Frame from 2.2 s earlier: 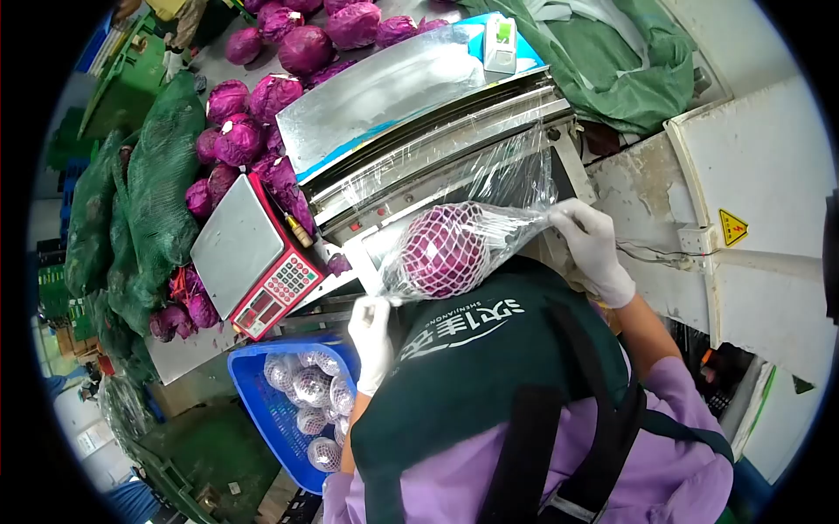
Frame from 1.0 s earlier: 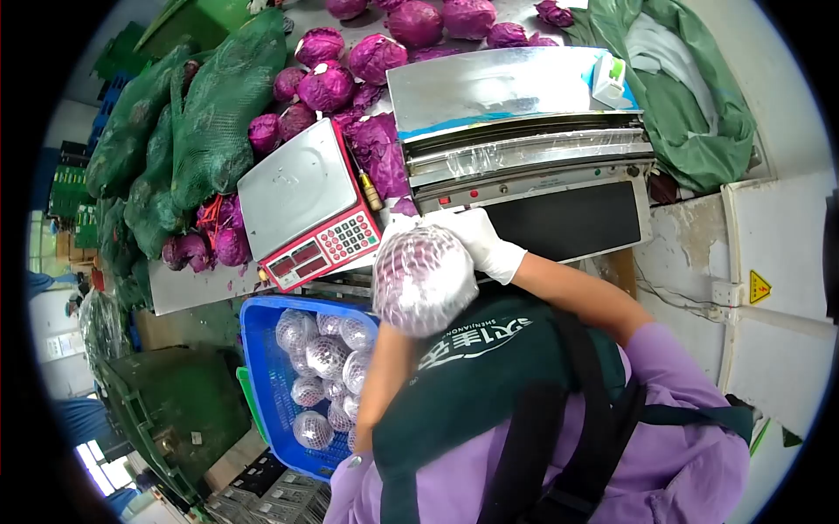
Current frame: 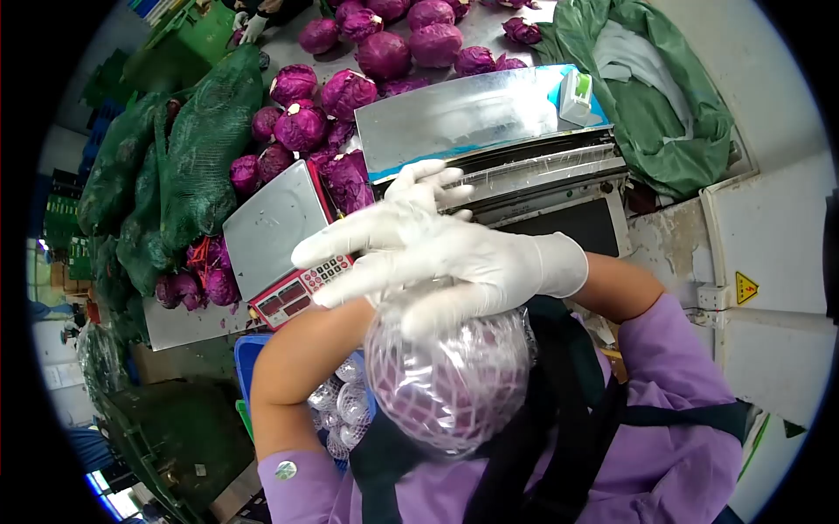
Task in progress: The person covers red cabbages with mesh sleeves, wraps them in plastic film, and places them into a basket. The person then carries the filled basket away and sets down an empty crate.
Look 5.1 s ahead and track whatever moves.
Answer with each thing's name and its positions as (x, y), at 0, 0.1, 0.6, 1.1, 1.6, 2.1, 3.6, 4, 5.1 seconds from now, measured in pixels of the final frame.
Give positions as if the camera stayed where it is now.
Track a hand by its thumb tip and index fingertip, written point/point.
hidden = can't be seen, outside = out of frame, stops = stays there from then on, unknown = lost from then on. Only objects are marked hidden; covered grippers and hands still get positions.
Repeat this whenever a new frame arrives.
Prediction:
red cabbage in white mesh sleeve: (446, 371) (453, 361) (475, 191) (508, 73) (585, 29) (593, 35) (607, 52) (602, 94) (576, 104)
clear plastic film sheet: (446, 371) (453, 361) (475, 191) (508, 73) (585, 29) (593, 35) (607, 52) (602, 94) (576, 104)
left hand: (444, 169)/(446, 163) (428, 193)/(418, 186) (443, 205)/(442, 173) (467, 50)/(499, 55) (557, 5)/(583, 17) (569, 9)/(588, 19) (588, 29)/(596, 34) (588, 84)/(576, 62) (539, 80)/(556, 74)
right hand: (404, 345)/(328, 291) (435, 314)/(377, 314) (525, 159)/(505, 150) (612, 111)/(609, 109) (577, 93)/(583, 105) (587, 91)/(586, 97) (696, 92)/(696, 105) (691, 98)/(686, 117) (617, 132)/(625, 170)

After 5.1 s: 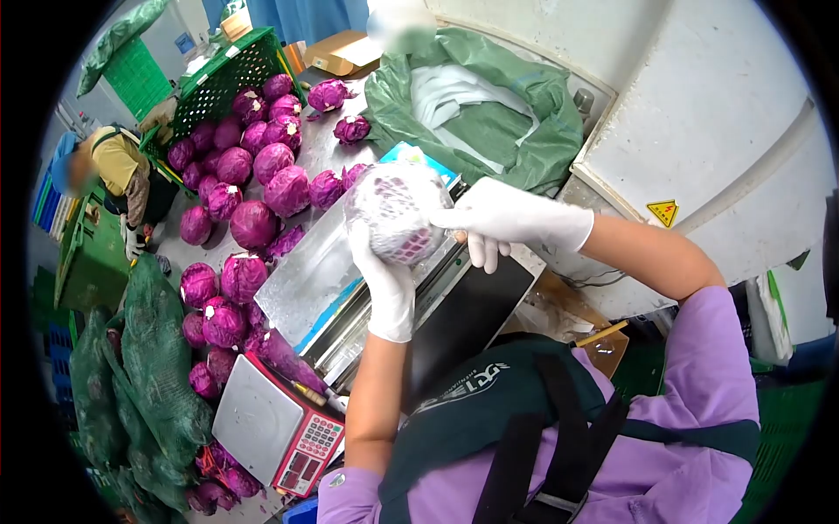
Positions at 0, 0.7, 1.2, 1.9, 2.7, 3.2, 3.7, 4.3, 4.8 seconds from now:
red cabbage in white mesh sleeve: (399, 214) (313, 336) outside outside hidden hidden hidden hidden hidden
red cabbage: (197, 224) (197, 224) (197, 224) (197, 224) (197, 224) (197, 224) (206, 213) (291, 241) (347, 256)
clear plastic film sheet: (399, 214) (313, 336) outside outside hidden hidden hidden hidden hidden
left hand: (353, 223)/(371, 194) (270, 363)/(292, 311) outside outside (219, 279)/(189, 281) (237, 208)/(206, 185) (189, 210)/(209, 203) (310, 244)/(273, 210) (360, 271)/(321, 224)
right hand: (436, 226)/(466, 245) (428, 247)/(432, 266) (335, 408)/(349, 405) (335, 447)/(348, 447) (407, 293)/(409, 300) (516, 180)/(512, 189) (501, 173)/(497, 182) (482, 130)/(481, 131) (476, 153)/(478, 154)

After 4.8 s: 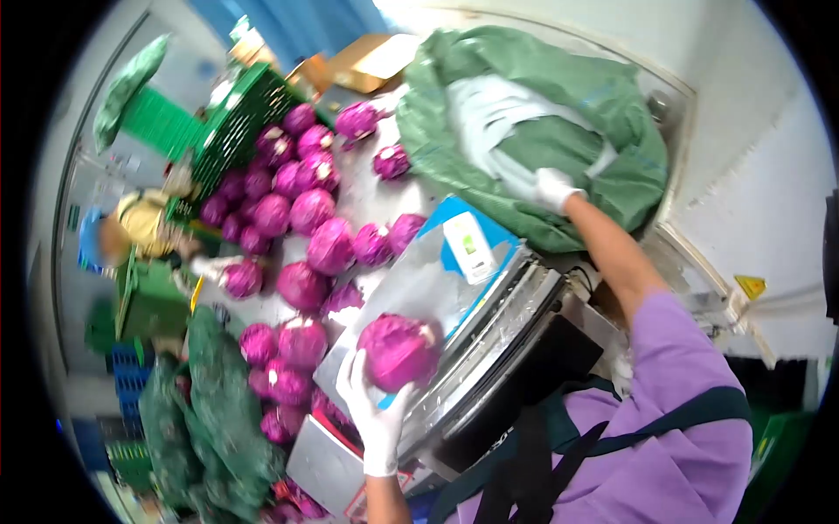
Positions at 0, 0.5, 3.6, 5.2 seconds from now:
red cabbage: (399, 352) (386, 370) (378, 393) (382, 424)
white foam mesh sleeve: (516, 177) (342, 353) (441, 470) (373, 446)
left hand: (411, 387)/(362, 353) (395, 424)/(347, 405) (451, 453)/(450, 448) (372, 412)/(384, 377)
right hand: (538, 188)/(541, 186) (496, 324)/(487, 308) (477, 292)/(477, 305) (403, 348)/(396, 340)

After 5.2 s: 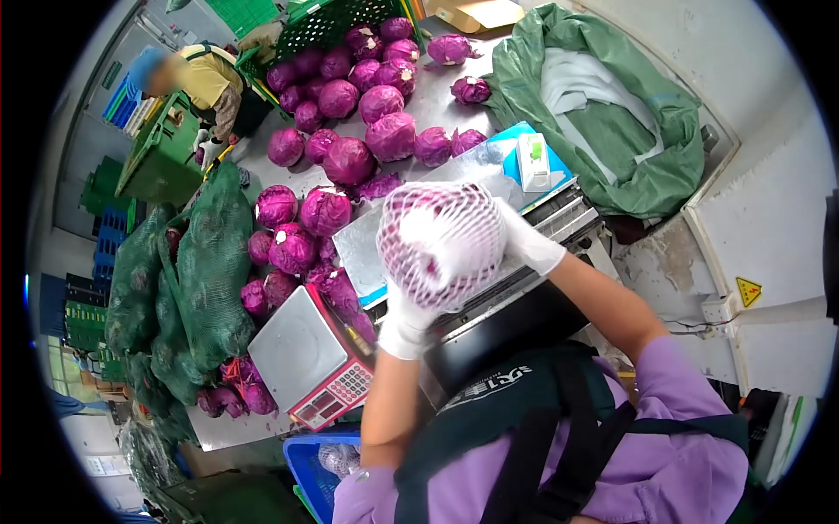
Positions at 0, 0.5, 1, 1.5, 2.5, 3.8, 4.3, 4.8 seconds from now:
red cabbage: (440, 244) (447, 208) (469, 197) (469, 197) (469, 197) (449, 187) (489, 349) (495, 369)
white foam mesh sleeve: (440, 244) (442, 212) (465, 198) (465, 198) (465, 198) (449, 188) (489, 349) (495, 368)
clear plastic film sheet: hidden hidden (474, 277) (474, 277) (474, 259) (448, 221) (498, 322) (519, 349)
left hand: (411, 255)/(429, 233) (405, 200)/(422, 218) (376, 309)/(376, 283) (392, 319)/(408, 290) (416, 297)/(415, 288) (425, 183)/(421, 166) (463, 310)/(493, 328) (448, 407)/(461, 400)
right hand: (461, 208)/(453, 204) (465, 180)/(458, 179) (566, 215)/(556, 197) (576, 222)/(552, 213) (541, 229)/(541, 222) (463, 202)/(448, 155) (492, 308)/(498, 337) (564, 379)/(560, 371)

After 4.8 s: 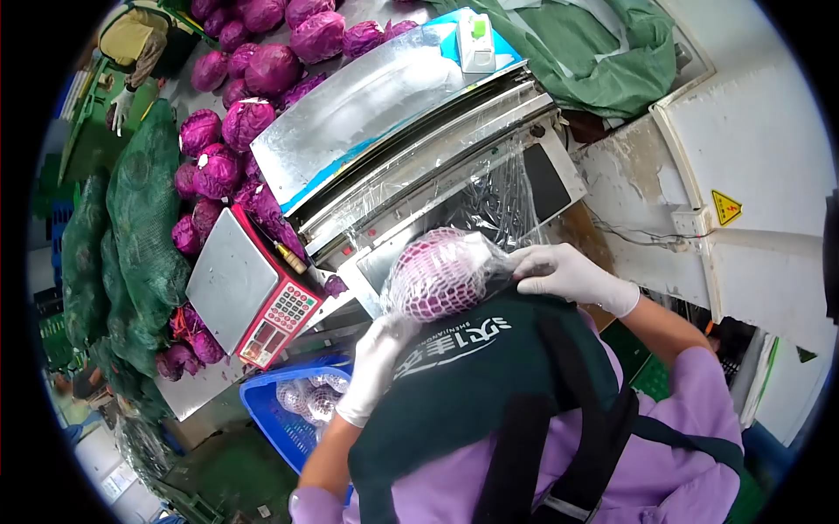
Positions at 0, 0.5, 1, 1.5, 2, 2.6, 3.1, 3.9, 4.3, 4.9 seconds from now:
red cabbage: (440, 274) (410, 260) (399, 300) (441, 301) (424, 291) (386, 383) (381, 390) (434, 352) (412, 266) (324, 217)
white foam mesh sleeve: (440, 274) (407, 260) (400, 300) (442, 300) (425, 290) (387, 381) (383, 391) (435, 353) (412, 266) (324, 217)
clear plastic film sheet: (465, 249) (433, 249) (421, 286) (451, 294) (425, 292) (391, 381) (391, 393) (438, 353) (411, 268) (323, 217)
left hand: (388, 322)/(402, 312) (318, 308)/(329, 311) (312, 328)/(323, 332) (341, 306)/(351, 313) (345, 290)/(350, 293) (332, 348)/(344, 347) (335, 376)/(342, 363) (319, 264)/(331, 228) (384, 329)/(354, 256) (322, 234)/(331, 199)
right hand: (522, 281)/(516, 272) (493, 177)/(497, 172) (477, 216)/(481, 210) (520, 216)/(521, 215) (403, 242)/(412, 241) (396, 377)/(377, 354) (406, 398)/(385, 367) (361, 379)/(326, 363) (391, 203)/(377, 221) (390, 356)/(370, 352)

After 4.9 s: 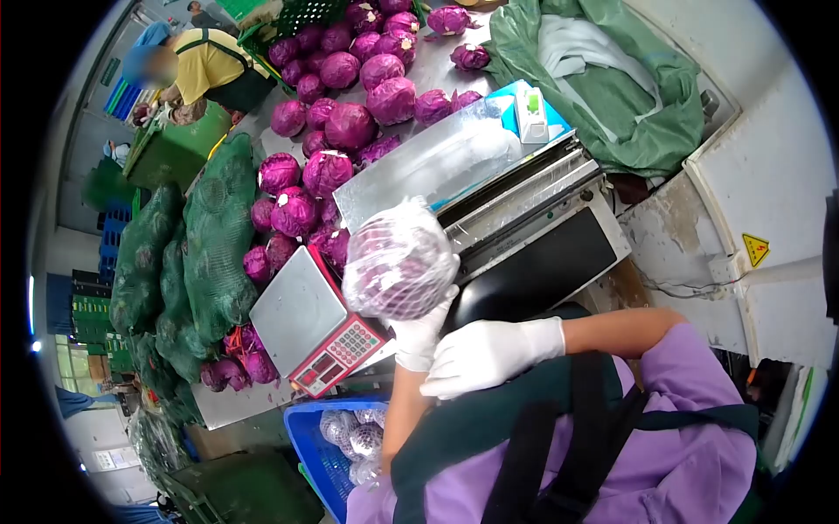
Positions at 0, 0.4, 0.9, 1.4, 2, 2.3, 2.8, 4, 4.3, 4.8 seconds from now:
red cabbage: (399, 265) (413, 220) (432, 167) (495, 38) (475, 42) (482, 39) (485, 39) (456, 139) (457, 140) (349, 227)
white foam mesh sleeve: (399, 265) (413, 220) (432, 167) (495, 38) (475, 42) (482, 39) (485, 39) (456, 139) (457, 140) (349, 227)
clear plastic film sheet: (399, 265) (413, 220) (432, 167) (495, 38) (475, 42) (482, 39) (485, 39) (456, 139) (457, 140) (349, 227)
left hand: (399, 277)/(410, 248) (380, 227)/(420, 201) (385, 176)/(421, 150) (453, 36)/(490, 34) (444, 44)/(477, 40) (448, 38)/(473, 31) (450, 37)/(474, 31) (459, 167)/(419, 131) (423, 157)/(430, 130) (305, 263)/(334, 213)
right hand: (451, 380)/(434, 375) (451, 254)/(448, 161) (542, 107)/(545, 113) (526, 114)/(533, 122) (520, 87)/(519, 95) (534, 121)/(538, 127) (552, 128)/(552, 124) (509, 137)/(527, 164) (490, 152)/(525, 148) (496, 198)/(502, 206)

